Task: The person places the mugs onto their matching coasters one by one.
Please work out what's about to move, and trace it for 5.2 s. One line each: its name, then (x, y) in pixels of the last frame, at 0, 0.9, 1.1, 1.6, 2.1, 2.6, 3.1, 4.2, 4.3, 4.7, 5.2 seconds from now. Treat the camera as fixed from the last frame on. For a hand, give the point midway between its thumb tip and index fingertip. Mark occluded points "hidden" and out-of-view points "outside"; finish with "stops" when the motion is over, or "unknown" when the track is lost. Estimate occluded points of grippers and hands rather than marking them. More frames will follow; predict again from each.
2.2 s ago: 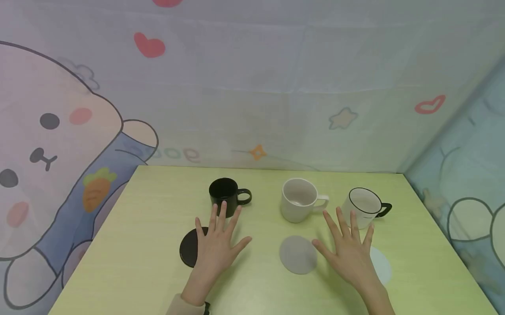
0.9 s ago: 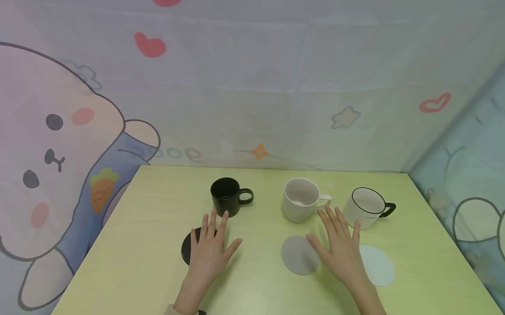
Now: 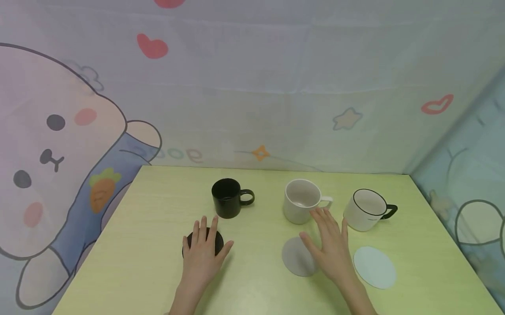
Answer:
left hand: (225, 224) (214, 230) (212, 230) (207, 234) (202, 239) unknown
right hand: (301, 217) (289, 212) (286, 212) (280, 209) (274, 202) (268, 200) (263, 198) (256, 197) (255, 197) (253, 194) (249, 189)

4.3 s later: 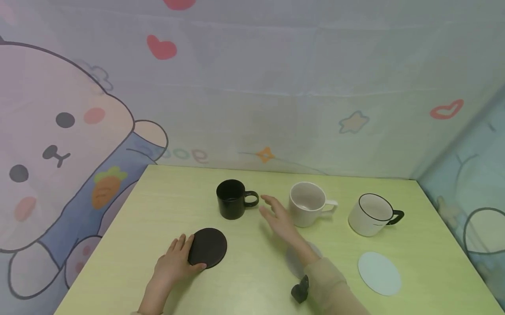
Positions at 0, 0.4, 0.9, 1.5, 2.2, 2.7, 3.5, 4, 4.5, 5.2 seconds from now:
right hand: (259, 198) (257, 195) (253, 191) (246, 190) (246, 189) (246, 192) (247, 194) (248, 196) (247, 197) (247, 201)

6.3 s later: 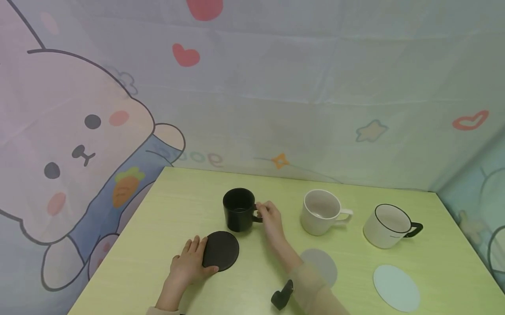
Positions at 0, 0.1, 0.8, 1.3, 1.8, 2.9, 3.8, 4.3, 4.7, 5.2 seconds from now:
black mug: (239, 209) (238, 209) (233, 215) (228, 221) (223, 227) (217, 236) (216, 240) stops
right hand: (257, 206) (256, 206) (252, 209) (248, 215) (243, 219) (238, 227) (238, 230) (238, 232) stops

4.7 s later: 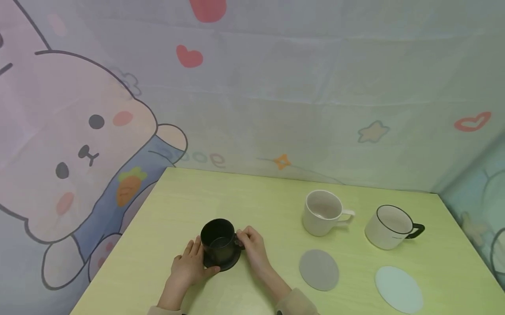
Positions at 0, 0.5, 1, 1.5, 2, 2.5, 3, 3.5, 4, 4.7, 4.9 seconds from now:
right hand: (238, 232) (236, 232) (236, 231) (238, 232) (247, 228) (258, 231) (268, 230) (279, 229) (292, 227) (312, 222) (319, 219)

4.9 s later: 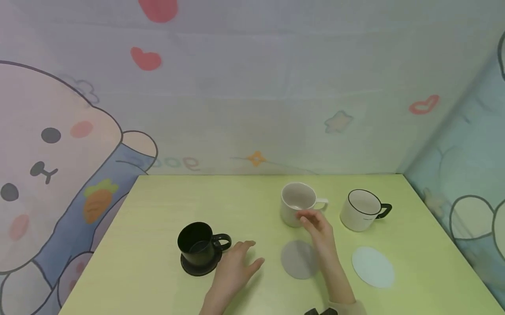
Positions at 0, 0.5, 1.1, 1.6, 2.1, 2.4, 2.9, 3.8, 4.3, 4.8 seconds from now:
left hand: (258, 246) (271, 244) (281, 246) (288, 248) (287, 250) stops
right hand: (296, 211) (305, 206) (317, 201) (319, 195) (316, 192) (315, 192) (311, 193) (312, 200) stops

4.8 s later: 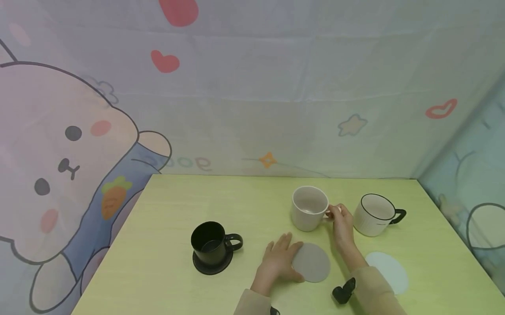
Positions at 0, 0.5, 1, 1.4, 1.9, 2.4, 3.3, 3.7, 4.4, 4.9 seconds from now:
plain white mug: (309, 208) (309, 208) (310, 209) (311, 210) (314, 207) (316, 210) (318, 218) (319, 222) (319, 231) (319, 237)
right hand: (324, 206) (324, 207) (325, 209) (327, 209) (331, 209) (334, 211) (336, 218) (338, 221) (339, 229) (339, 234)

